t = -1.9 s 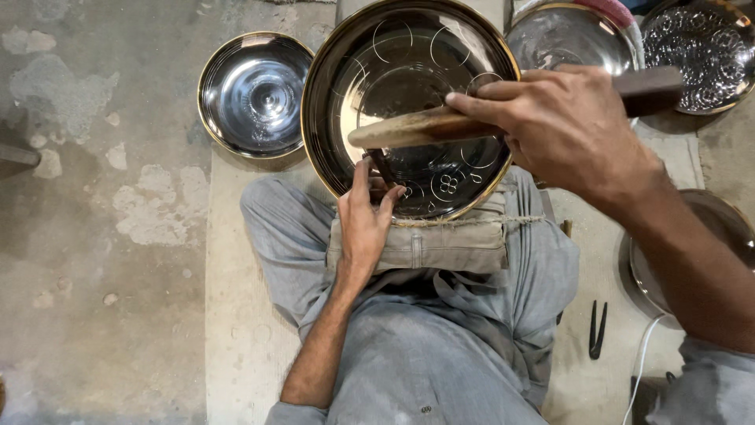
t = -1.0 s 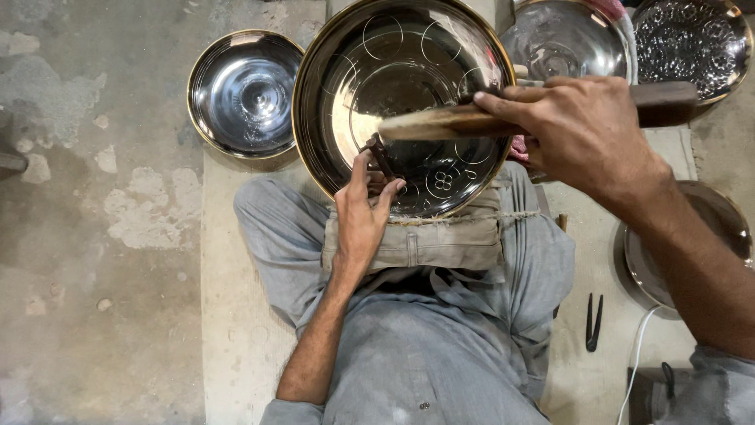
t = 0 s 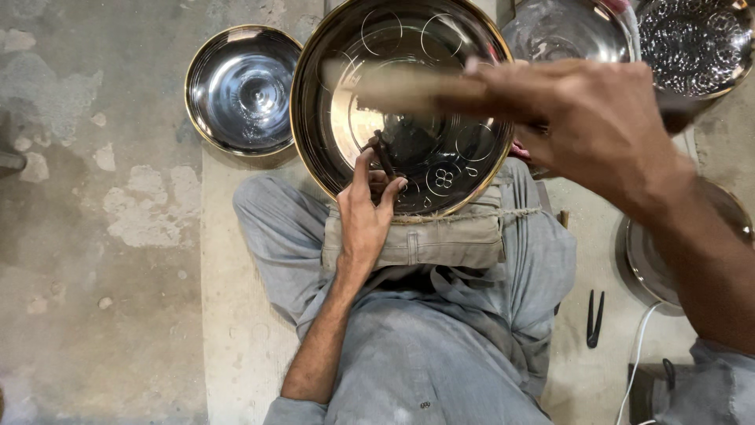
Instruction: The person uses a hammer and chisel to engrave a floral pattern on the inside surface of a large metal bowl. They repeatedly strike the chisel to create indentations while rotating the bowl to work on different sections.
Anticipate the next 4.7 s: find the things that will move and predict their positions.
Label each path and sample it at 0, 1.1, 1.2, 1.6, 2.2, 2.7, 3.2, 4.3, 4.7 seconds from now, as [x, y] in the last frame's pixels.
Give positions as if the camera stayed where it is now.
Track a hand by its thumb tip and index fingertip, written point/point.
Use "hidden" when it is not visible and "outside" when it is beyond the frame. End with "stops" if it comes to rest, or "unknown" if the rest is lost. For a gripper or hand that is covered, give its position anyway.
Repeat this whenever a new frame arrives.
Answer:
long wooden mallet stick: [513, 94] [521, 154] [532, 161] [546, 220] [545, 171] [539, 94] [554, 188] [501, 255] [518, 274]
small dark metal chisel: [385, 157] [427, 167] [432, 170] [438, 185] [407, 149] [425, 154] [456, 182] [462, 207] [458, 203]
left hand: [401, 179]/[375, 148] [417, 190]/[431, 151] [421, 192]/[438, 153] [418, 202]/[450, 172] [402, 171]/[411, 128] [418, 182]/[431, 136] [434, 194]/[470, 168] [433, 198]/[468, 196] [431, 195]/[468, 189]
right hand: [503, 119]/[483, 81] [540, 190]/[541, 137] [531, 203]/[537, 154] [534, 230]/[564, 194] [505, 196]/[523, 175] [501, 132]/[526, 110] [507, 227]/[531, 195] [488, 287]/[514, 263] [490, 284]/[516, 265]

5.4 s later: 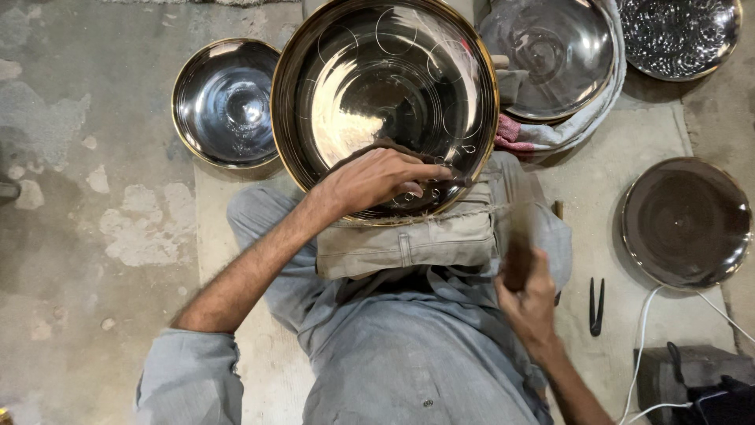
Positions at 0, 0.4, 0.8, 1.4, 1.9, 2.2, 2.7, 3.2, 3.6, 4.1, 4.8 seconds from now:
long wooden mallet stick: [519, 246] [548, 206] [561, 151] [519, 111] [527, 117] [519, 114] [533, 135] [536, 172] [541, 187] [522, 204] [539, 209]
small dark metal chisel: [451, 179] [438, 167] [425, 160] [394, 152] [388, 159] [380, 162] [394, 155] [432, 165] [438, 168] [438, 181] [447, 164]
left hand: [418, 196]/[452, 171] [417, 187]/[438, 153] [413, 182]/[422, 145] [403, 176]/[388, 142] [400, 176]/[381, 145] [400, 179]/[378, 152] [413, 178]/[399, 140] [423, 190]/[435, 149] [424, 193]/[441, 153] [425, 201]/[452, 168] [426, 189]/[451, 152]
right hand: [500, 272]/[519, 246] [530, 231]/[558, 190] [540, 199]/[556, 141] [534, 140]/[514, 87] [511, 153]/[479, 103] [501, 142]/[465, 95] [544, 150]/[512, 107] [548, 201]/[550, 146] [543, 218]/[548, 163] [538, 229]/[540, 187] [533, 243]/[554, 196]

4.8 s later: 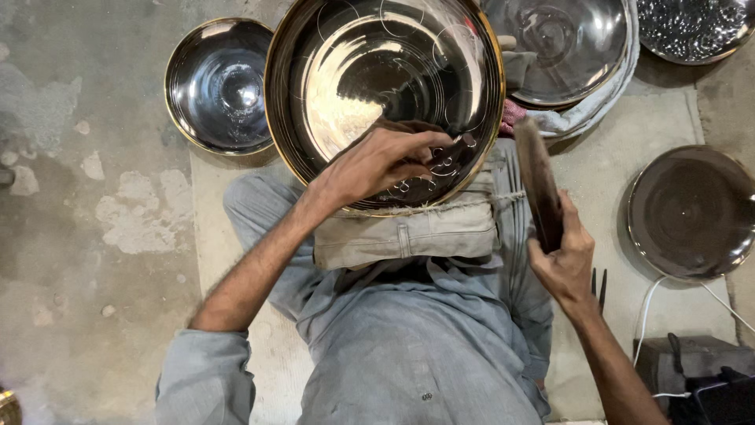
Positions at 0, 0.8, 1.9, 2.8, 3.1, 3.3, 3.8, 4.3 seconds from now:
long wooden mallet stick: [543, 198] [530, 222] [534, 174] [524, 102] [539, 80] [546, 86] [549, 103] [544, 141]
small dark metal chisel: [448, 151] [462, 185] [441, 153] [392, 141] [393, 141] [395, 140] [415, 139] [435, 145]
left hand: [427, 177]/[453, 139] [431, 188]/[469, 171] [426, 172]/[446, 135] [409, 162]/[384, 125] [414, 162]/[387, 129] [415, 164]/[390, 127] [417, 167]/[405, 126] [424, 175]/[432, 133]
right hand: [535, 233]/[558, 185] [523, 228]/[540, 213] [559, 204]/[558, 159] [528, 123]/[517, 73] [521, 89]/[502, 50] [537, 107]/[503, 71] [549, 111]/[522, 78] [559, 159]/[555, 111]

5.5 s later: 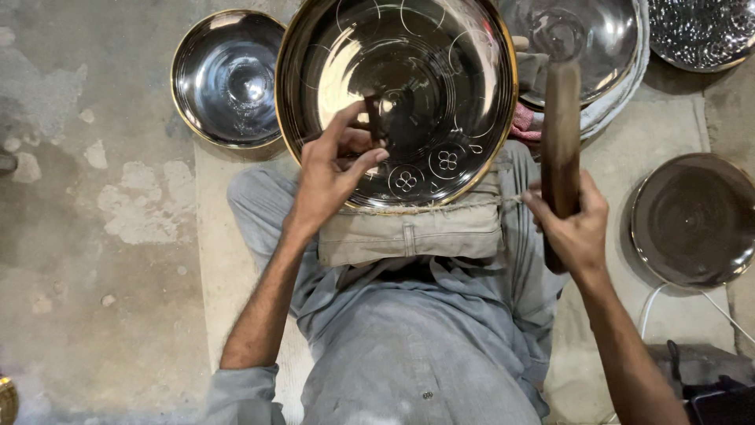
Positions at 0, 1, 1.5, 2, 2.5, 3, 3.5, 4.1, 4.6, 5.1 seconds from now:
long wooden mallet stick: [560, 165] [533, 133] [524, 119] [538, 118] [534, 154] [522, 150] [522, 117] [503, 81] [548, 110] [526, 95]
small dark metal chisel: [376, 123] [407, 141] [408, 144] [416, 147] [424, 148] [418, 151] [393, 148] [379, 148] [390, 144] [386, 145]
left hand: [381, 154]/[363, 100] [410, 174]/[404, 129] [408, 174]/[407, 128] [410, 178]/[414, 134] [414, 181]/[422, 135] [409, 179]/[413, 133] [402, 173]/[390, 133] [397, 177]/[369, 139] [400, 171]/[383, 130] [394, 171]/[378, 134]
right hand: [525, 193]/[544, 177] [534, 176]/[548, 115] [537, 169]/[545, 100] [542, 166]/[558, 100] [541, 198]/[540, 138] [549, 190]/[528, 132] [534, 136]/[502, 95] [514, 107]/[480, 53] [550, 127]/[519, 86] [527, 117]/[497, 70]

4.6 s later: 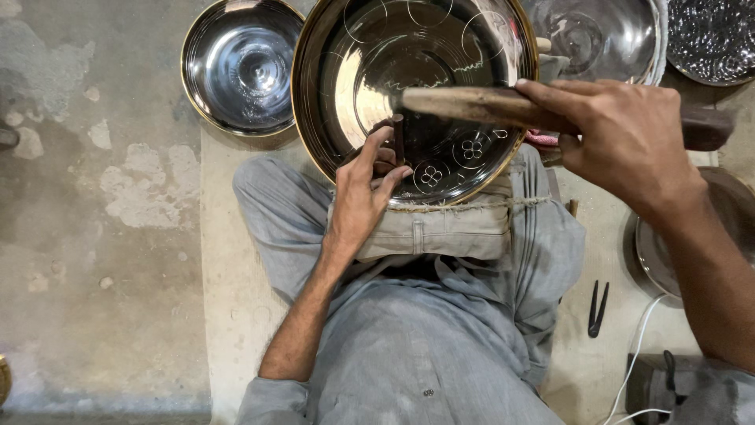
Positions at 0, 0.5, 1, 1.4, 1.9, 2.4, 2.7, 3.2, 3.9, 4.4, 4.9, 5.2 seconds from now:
long wooden mallet stick: [560, 114] [541, 99] [511, 79] [536, 98] [541, 101] [541, 124] [534, 133] [566, 182] [548, 132] [574, 74] [579, 111] [541, 147]
small dark metal chisel: [399, 141] [395, 141] [391, 140] [392, 145] [399, 142] [414, 146] [427, 147] [440, 171] [372, 124] [396, 127] [437, 143] [444, 149]
left hand: [407, 168]/[393, 126] [402, 168]/[387, 129] [404, 170]/[382, 130] [405, 173]/[382, 132] [410, 172]/[392, 129] [417, 177]/[405, 132] [420, 182]/[422, 136] [424, 195]/[448, 155] [383, 158]/[366, 110] [403, 159]/[390, 110] [423, 170]/[437, 127] [426, 174]/[449, 133]
right hand: [561, 133]/[533, 89] [540, 121]/[514, 71] [527, 99]/[503, 45] [522, 116]/[487, 79] [523, 128]/[497, 79] [549, 147]/[523, 99] [544, 173]/[544, 110] [545, 222]/[581, 165] [511, 165]/[533, 134] [524, 95]/[557, 68] [518, 173]/[535, 144] [551, 184]/[571, 132]

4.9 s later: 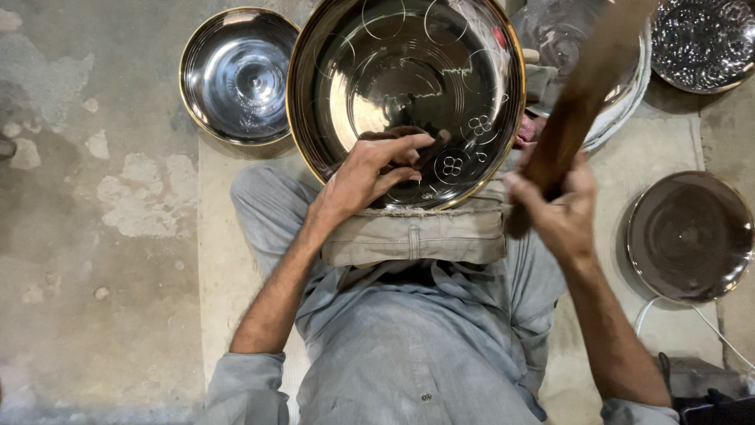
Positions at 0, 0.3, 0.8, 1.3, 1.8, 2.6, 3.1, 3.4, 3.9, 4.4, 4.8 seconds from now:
long wooden mallet stick: [569, 118] [533, 153] [527, 154] [537, 133] [517, 118] [538, 183] [525, 202] [529, 219] [540, 218] [557, 172] [551, 113]
small dark metal chisel: [432, 150] [438, 156] [425, 151] [400, 143] [398, 141] [437, 147] [450, 165] [448, 171] [448, 168] [433, 149] [414, 136]
left hand: [418, 177]/[431, 135] [421, 181]/[443, 140] [413, 174]/[423, 132] [406, 167]/[394, 129] [409, 170]/[392, 131] [422, 170]/[442, 130] [421, 181]/[455, 156] [419, 183]/[454, 161] [421, 179]/[452, 156] [411, 172]/[430, 135] [407, 162]/[410, 123]
right hand: [511, 179]/[527, 151] [544, 189]/[562, 139] [543, 178]/[539, 139] [540, 154]/[518, 107] [537, 154]/[529, 94] [533, 233]/[581, 174] [526, 239]/[542, 209] [523, 242]/[543, 215] [524, 240]/[543, 222] [540, 202]/[562, 177] [561, 162]/[572, 102]

